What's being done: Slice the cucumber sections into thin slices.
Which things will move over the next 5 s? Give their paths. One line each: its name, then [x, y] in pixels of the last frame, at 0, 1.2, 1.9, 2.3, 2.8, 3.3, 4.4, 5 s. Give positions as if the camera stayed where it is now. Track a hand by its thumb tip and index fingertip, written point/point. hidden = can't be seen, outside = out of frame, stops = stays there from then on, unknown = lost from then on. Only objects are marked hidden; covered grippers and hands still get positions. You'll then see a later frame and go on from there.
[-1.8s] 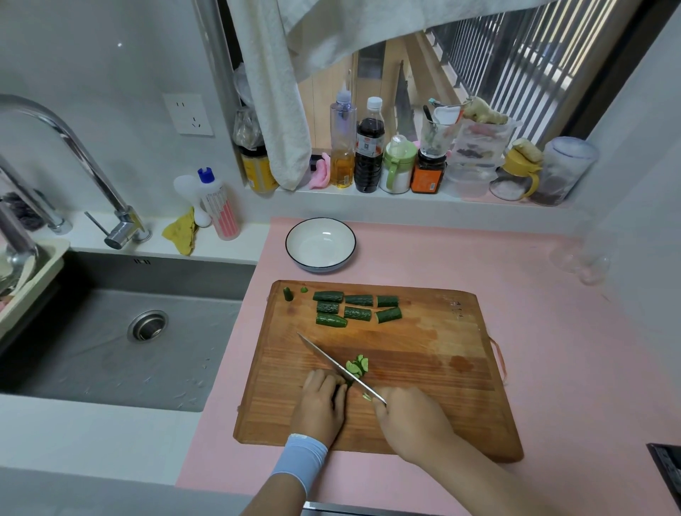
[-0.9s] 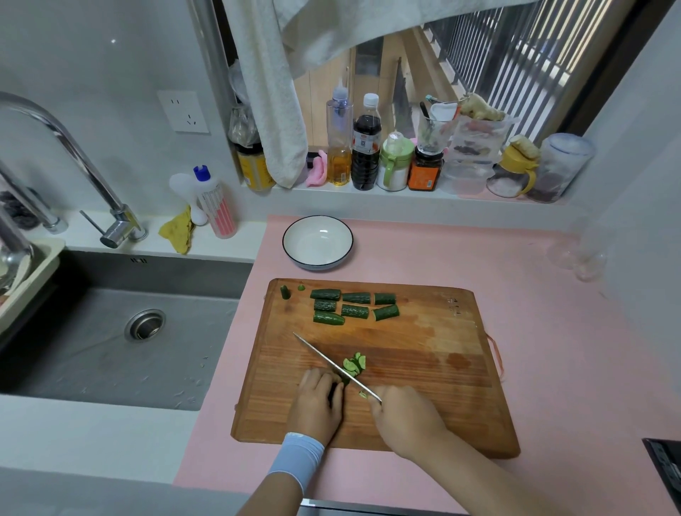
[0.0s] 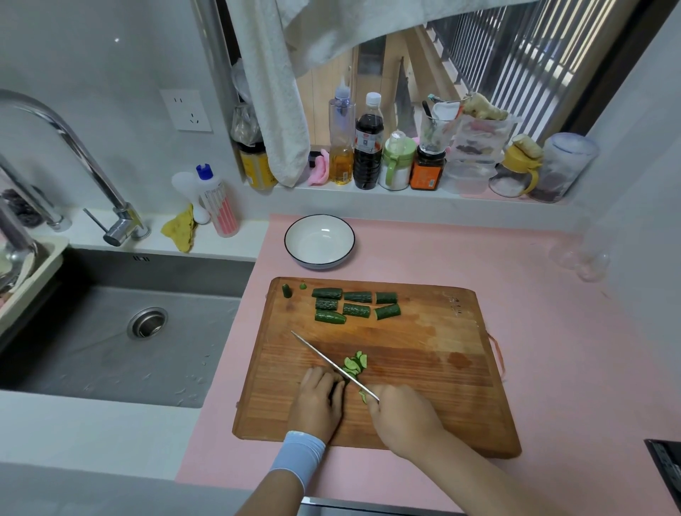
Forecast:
steel cleaver with dark handle: [336, 366] [335, 364] [332, 362] [334, 361] [333, 362] [334, 359] [343, 344] [393, 315]
bunch of thin cucumber slices: [354, 366] [355, 365] [354, 365] [355, 365] [355, 366] [355, 365] [357, 383] [366, 372]
left hand: [340, 380]/[339, 386] [339, 381]/[339, 384] [338, 385]/[338, 386] [340, 380]/[338, 385] [337, 385]/[337, 387] [339, 380]/[337, 385] [344, 384]/[343, 380] [384, 372]/[379, 368]
right hand: [371, 394]/[372, 409] [368, 390]/[373, 406] [365, 391]/[364, 400] [365, 390]/[369, 406] [365, 390]/[366, 404] [366, 388]/[368, 401] [370, 374]/[373, 396] [409, 342]/[403, 355]

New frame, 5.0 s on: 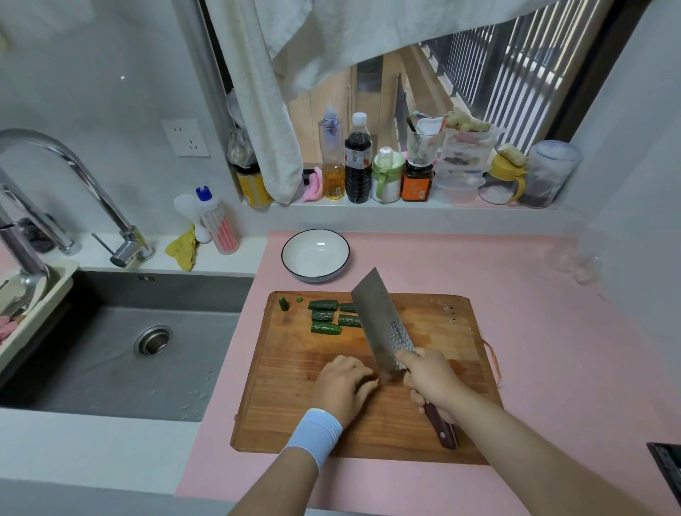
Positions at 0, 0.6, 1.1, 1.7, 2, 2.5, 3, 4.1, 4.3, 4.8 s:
steel cleaver with dark handle: [383, 323] [366, 386] [376, 389] [364, 389] [367, 386] [409, 348] [383, 359] [444, 339] [453, 333] [439, 324]
bunch of thin cucumber slices: [361, 381] [370, 368] [357, 376] [352, 362] [349, 365] [365, 375] [365, 382] [365, 382] [431, 349] [420, 346]
left hand: [377, 380]/[372, 377] [361, 348]/[364, 339] [366, 355]/[364, 354] [338, 369]/[333, 367] [294, 362]/[302, 363] [341, 363]/[350, 350] [308, 371]/[325, 354] [381, 346]/[392, 320] [407, 347]/[424, 324] [377, 330]/[377, 318]
right hand: [399, 349]/[395, 362] [423, 416]/[414, 391] [427, 421]/[422, 403] [419, 416]/[411, 401] [422, 391]/[410, 384] [450, 378]/[437, 379] [418, 392]/[419, 411] [472, 368]/[466, 384] [480, 362]/[472, 378] [464, 350]/[458, 373]

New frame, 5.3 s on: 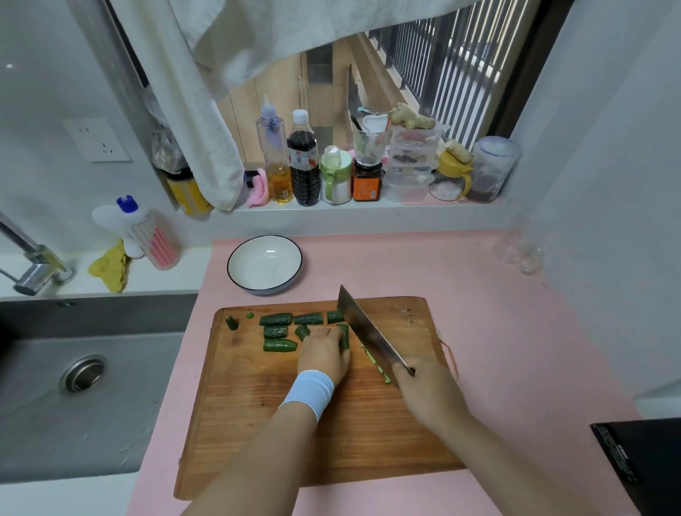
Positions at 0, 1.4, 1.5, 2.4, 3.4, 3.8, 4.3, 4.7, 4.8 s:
steel cleaver with dark handle: [370, 332] [304, 395] [304, 394] [304, 397] [298, 399] [297, 397] [296, 402] stops
dark green cucumber section: [344, 335] [298, 400] [298, 400] [299, 403] stops
left hand: [347, 344]/[341, 337] [300, 403]/[302, 399] [299, 402]/[302, 398] [300, 406]/[302, 397] stops
right hand: [397, 360]/[400, 387] [338, 411]/[326, 403] [338, 411]/[325, 397] [339, 416]/[331, 407] [334, 417]/[324, 397] [333, 417]/[323, 397] [335, 422]/[325, 403] stops

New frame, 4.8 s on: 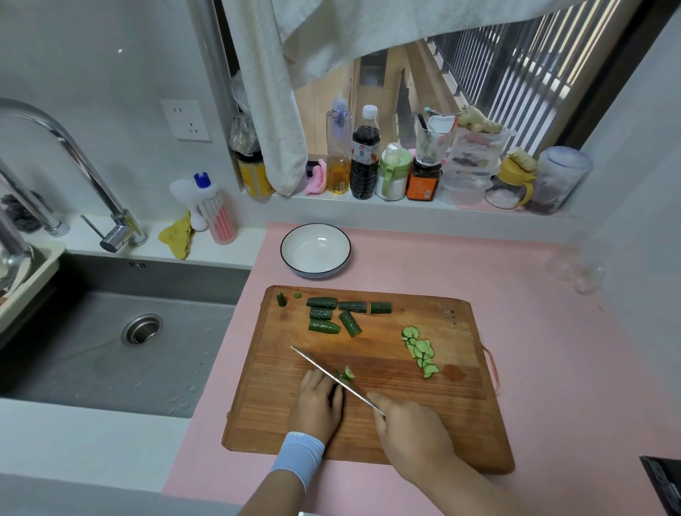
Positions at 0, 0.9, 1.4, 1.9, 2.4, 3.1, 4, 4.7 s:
right hand: [375, 405]/[365, 384] [377, 408]/[366, 387] [378, 406]/[372, 401] [378, 409]/[370, 391] [372, 400]/[362, 392] [373, 404]/[365, 405] [372, 407]/[359, 402] [379, 409]/[366, 406]

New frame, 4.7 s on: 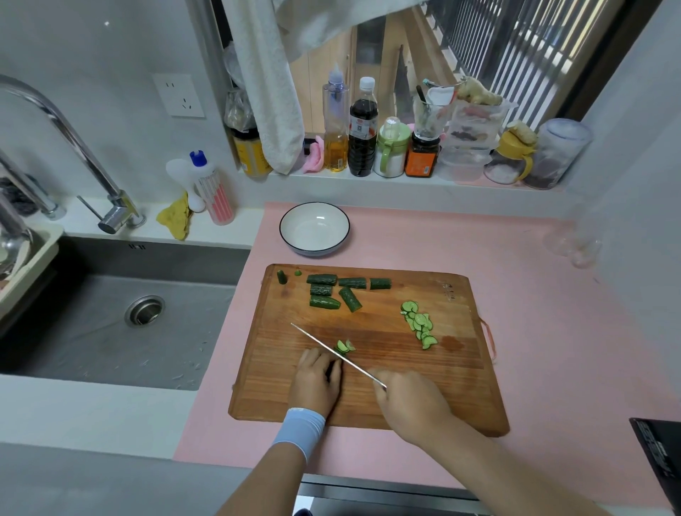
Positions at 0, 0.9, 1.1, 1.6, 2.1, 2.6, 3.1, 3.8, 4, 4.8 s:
right hand: [379, 377]/[366, 374] [379, 383]/[369, 376] [373, 380]/[367, 385] [375, 380]/[366, 378] [372, 379]/[364, 383] [376, 382]/[366, 378] [369, 376]/[365, 386] [376, 382]/[371, 389] [368, 376]/[364, 385] [373, 381]/[363, 378]

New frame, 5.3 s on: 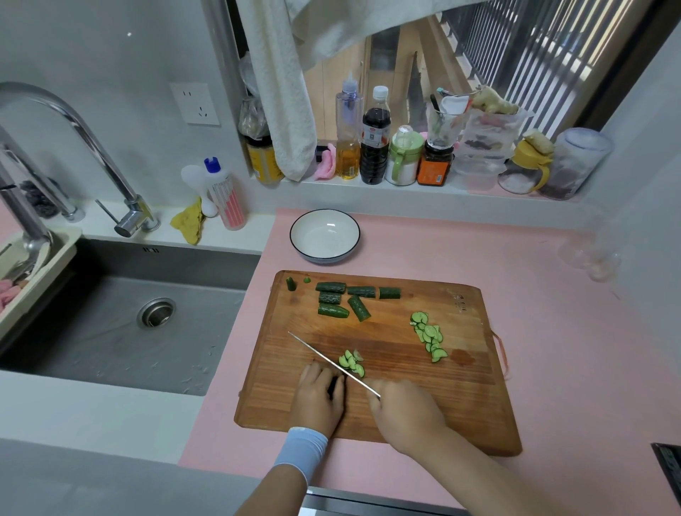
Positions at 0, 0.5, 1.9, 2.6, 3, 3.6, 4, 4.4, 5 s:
right hand: [373, 389]/[362, 389] [382, 396]/[390, 418] [379, 397]/[383, 414] [376, 395]/[381, 414] [378, 398]/[378, 412] [374, 394]/[381, 414] [377, 398]/[385, 419] [368, 392]/[373, 410] [372, 395]/[382, 417]

